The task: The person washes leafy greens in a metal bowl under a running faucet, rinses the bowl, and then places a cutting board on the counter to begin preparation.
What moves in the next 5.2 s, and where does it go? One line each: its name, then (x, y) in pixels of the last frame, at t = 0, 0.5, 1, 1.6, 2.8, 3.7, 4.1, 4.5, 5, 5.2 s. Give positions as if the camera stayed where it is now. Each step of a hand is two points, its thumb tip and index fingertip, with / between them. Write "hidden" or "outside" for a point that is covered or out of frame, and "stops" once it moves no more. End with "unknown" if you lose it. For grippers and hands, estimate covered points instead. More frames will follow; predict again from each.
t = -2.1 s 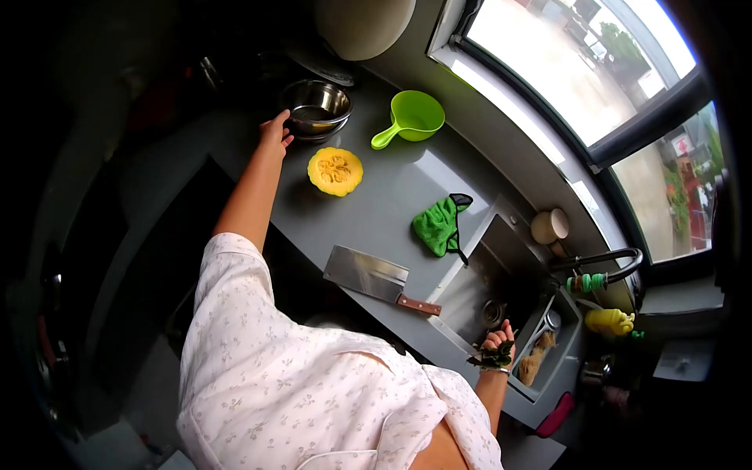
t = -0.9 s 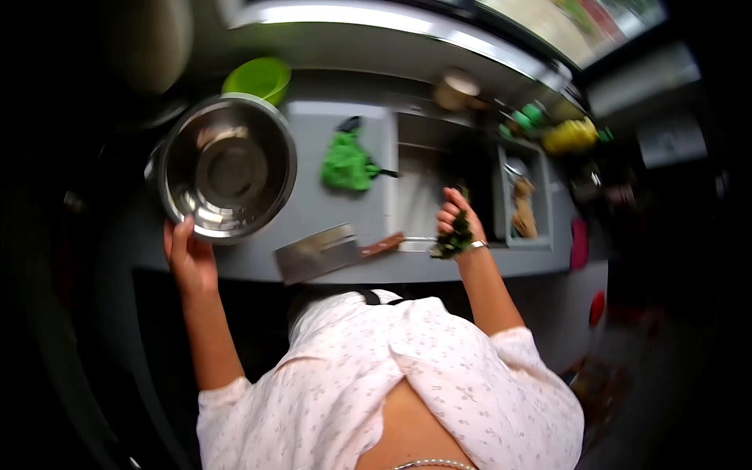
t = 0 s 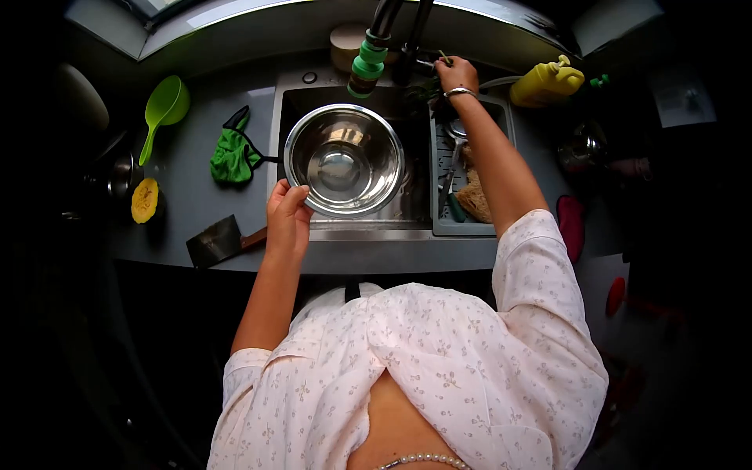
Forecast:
stainless steel bowl: (344, 160) (339, 137) (351, 132) (331, 133) (359, 173) stops
bunch of leafy greens: (428, 89) (449, 100) (444, 101) (430, 124) (369, 172) (368, 164) (382, 172) (375, 169) (356, 167) (352, 168)
left hand: (303, 188)/(302, 176) (303, 164)/(299, 157) (322, 149)/(321, 145) (330, 155)/(321, 155) (369, 165)/(375, 159) (356, 161)/(354, 157) (363, 172)/(349, 161) (376, 151)/(370, 137) (358, 158)/(359, 153) (351, 158)/(356, 151)
right hand: (437, 60)/(442, 60) (449, 70)/(454, 69) (448, 68)/(453, 71) (435, 88)/(433, 90) (381, 130)/(365, 130) (421, 150)/(397, 146) (432, 155)/(412, 151) (405, 139)/(382, 140) (377, 136)/(363, 136) (371, 139)/(358, 139)

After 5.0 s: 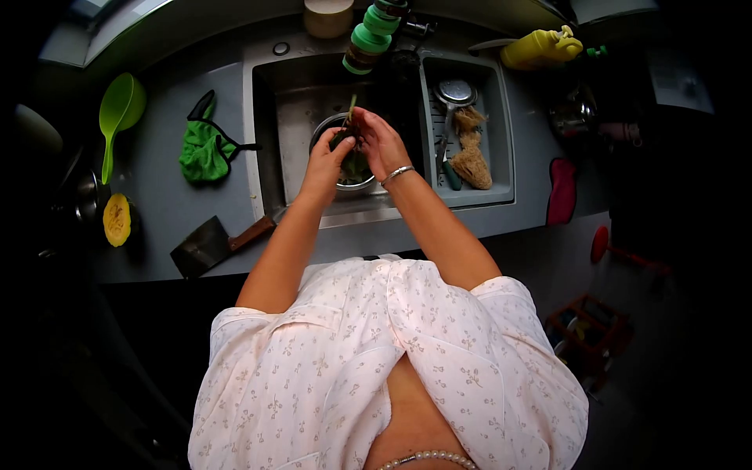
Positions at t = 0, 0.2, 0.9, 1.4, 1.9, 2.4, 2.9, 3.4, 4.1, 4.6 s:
stainless steel bowl: (348, 152) (348, 152) (348, 152) (348, 152) (348, 152) (348, 152) (348, 152) (357, 154) (345, 151) (351, 125)
bunch of leafy greens: (350, 148) (347, 150) (349, 162) (348, 155) (357, 158) (345, 165) (355, 168) (357, 157) (348, 156) (355, 131)
small green stem piece: hidden hidden hidden (418, 126) (385, 123) (340, 136) (371, 121) (465, 176) (529, 187) (529, 187)
left hand: (353, 139)/(352, 131) (346, 141)/(350, 131) (338, 141)/(345, 142) (325, 145)/(329, 136) (367, 160)/(360, 143) (358, 171)/(357, 154) (354, 151)/(360, 154) (355, 148)/(341, 133) (323, 168)/(307, 162) (332, 159)/(316, 141)
right hand: (373, 112)/(355, 112) (367, 116)/(350, 117) (344, 130)/(343, 131) (411, 138)/(401, 138) (376, 143)/(370, 138) (347, 152)/(347, 148) (368, 135)/(367, 137) (469, 179)/(461, 186) (550, 191)/(548, 187) (453, 55)/(460, 49)

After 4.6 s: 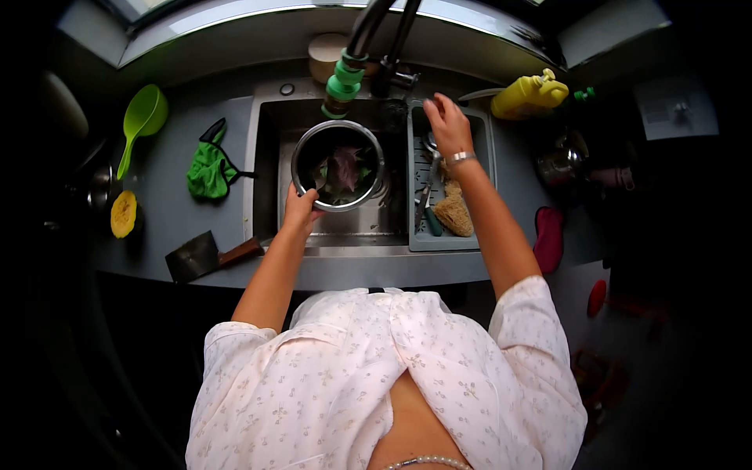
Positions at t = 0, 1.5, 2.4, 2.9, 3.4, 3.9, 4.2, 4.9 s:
stainless steel bowl: (338, 166) (331, 155) (319, 161) (313, 162) (322, 166) (318, 165) (323, 165) (314, 161)
bunch of leafy greens: (341, 172) (329, 172) (311, 177) (304, 165) (314, 175) (317, 176) (320, 176) (311, 170)
left hand: (317, 195)/(307, 177) (312, 194)/(288, 168) (303, 200)/(276, 174) (295, 200)/(272, 173) (301, 204)/(279, 174) (302, 205)/(281, 177) (306, 204)/(285, 175) (295, 199)/(272, 172)
right hand: (427, 103)/(437, 98) (327, 167)/(318, 159) (308, 189)/(294, 172) (303, 164)/(300, 139) (323, 186)/(312, 167) (326, 136)/(325, 135) (328, 105)/(327, 120) (347, 168)/(361, 128)

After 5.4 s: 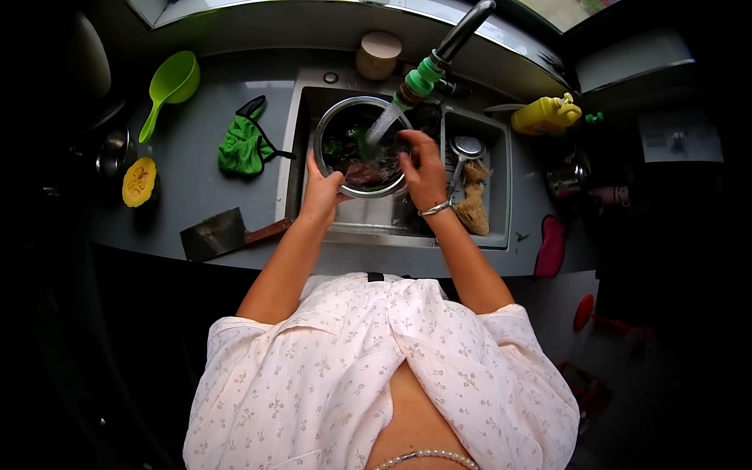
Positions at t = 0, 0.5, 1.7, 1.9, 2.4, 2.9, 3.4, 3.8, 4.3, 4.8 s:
stainless steel bowl: (364, 147) (374, 155) (375, 158) (371, 158) (359, 154) (350, 166) stops
bunch of leafy greens: (361, 156) (366, 167) (365, 173) (360, 169) (356, 162) (347, 173) stops
left hand: (344, 181)/(321, 148) (350, 185)/(332, 152) (350, 187)/(334, 154) (346, 186)/(330, 153) (341, 179)/(328, 158) (335, 184)/(323, 170) (436, 200)/(439, 191) (445, 208)/(442, 205) (391, 189)/(392, 178) (382, 118)/(388, 117)
right hand: (409, 152)/(420, 127) (373, 183)/(360, 157) (364, 191)/(341, 159) (368, 182)/(346, 149) (394, 165)/(391, 159) (411, 174)/(408, 170) (410, 189)/(407, 183) (418, 200)/(416, 195) (435, 180)/(431, 176) (402, 111)/(397, 114)

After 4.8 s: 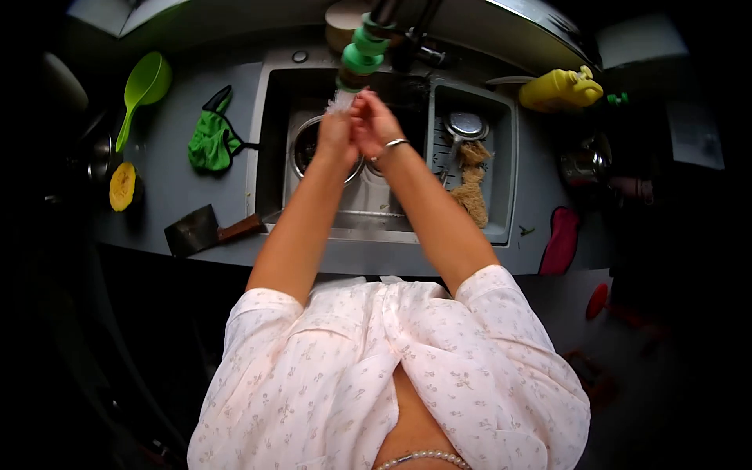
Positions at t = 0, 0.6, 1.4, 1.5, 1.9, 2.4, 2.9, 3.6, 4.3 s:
bunch of leafy greens: (311, 150) (311, 150) (336, 152) (336, 153) (329, 149) (326, 150) (335, 153) (327, 144) (328, 147)
faucet lever handle: (434, 56) (436, 58) (438, 59) (437, 59) (429, 55) (420, 52) (410, 48) stops
left hand: (347, 100)/(357, 98) (351, 125)/(365, 132) (310, 161)/(297, 146) (311, 161)/(296, 147) (326, 149)/(311, 140) (311, 140)/(318, 139) (320, 148)/(319, 147) (322, 143)/(324, 137) (332, 159)/(339, 154)
right hand: (368, 91)/(361, 95) (360, 147)/(359, 133) (416, 77)/(444, 53) (417, 90)/(441, 59) (334, 163)/(329, 137) (331, 146)/(326, 140) (338, 145)/(346, 127) (347, 121)/(339, 132) (338, 140)/(338, 133)

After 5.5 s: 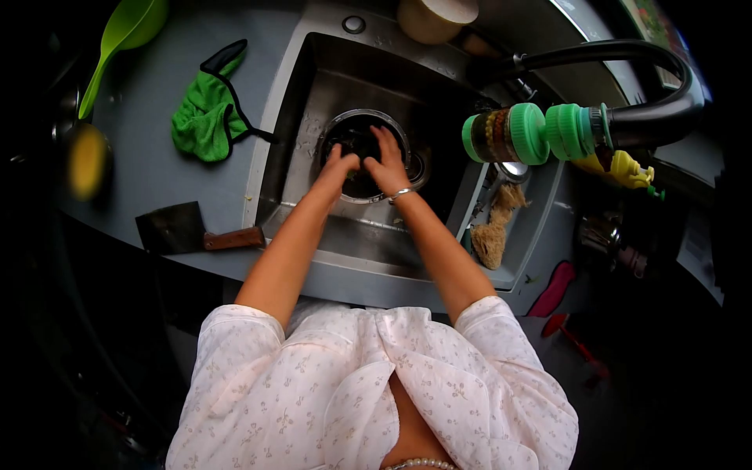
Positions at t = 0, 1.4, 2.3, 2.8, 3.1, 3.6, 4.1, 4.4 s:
bunch of leafy greens: (361, 154) (362, 147) (365, 148) (364, 155) (365, 158) (388, 171) (367, 172) (373, 164)
left hand: (362, 157)/(347, 145) (356, 145)/(352, 128) (357, 145)/(340, 133) (355, 129)/(348, 133) (352, 130)/(348, 135) (379, 142)/(380, 145) (364, 152)/(380, 142) (364, 135)/(386, 138)
right hand: (364, 161)/(371, 132) (366, 151)/(365, 131) (375, 147)/(380, 137) (364, 154)/(363, 137) (367, 181)/(381, 146) (415, 159)/(400, 148) (368, 160)/(385, 137) (378, 147)/(391, 111)

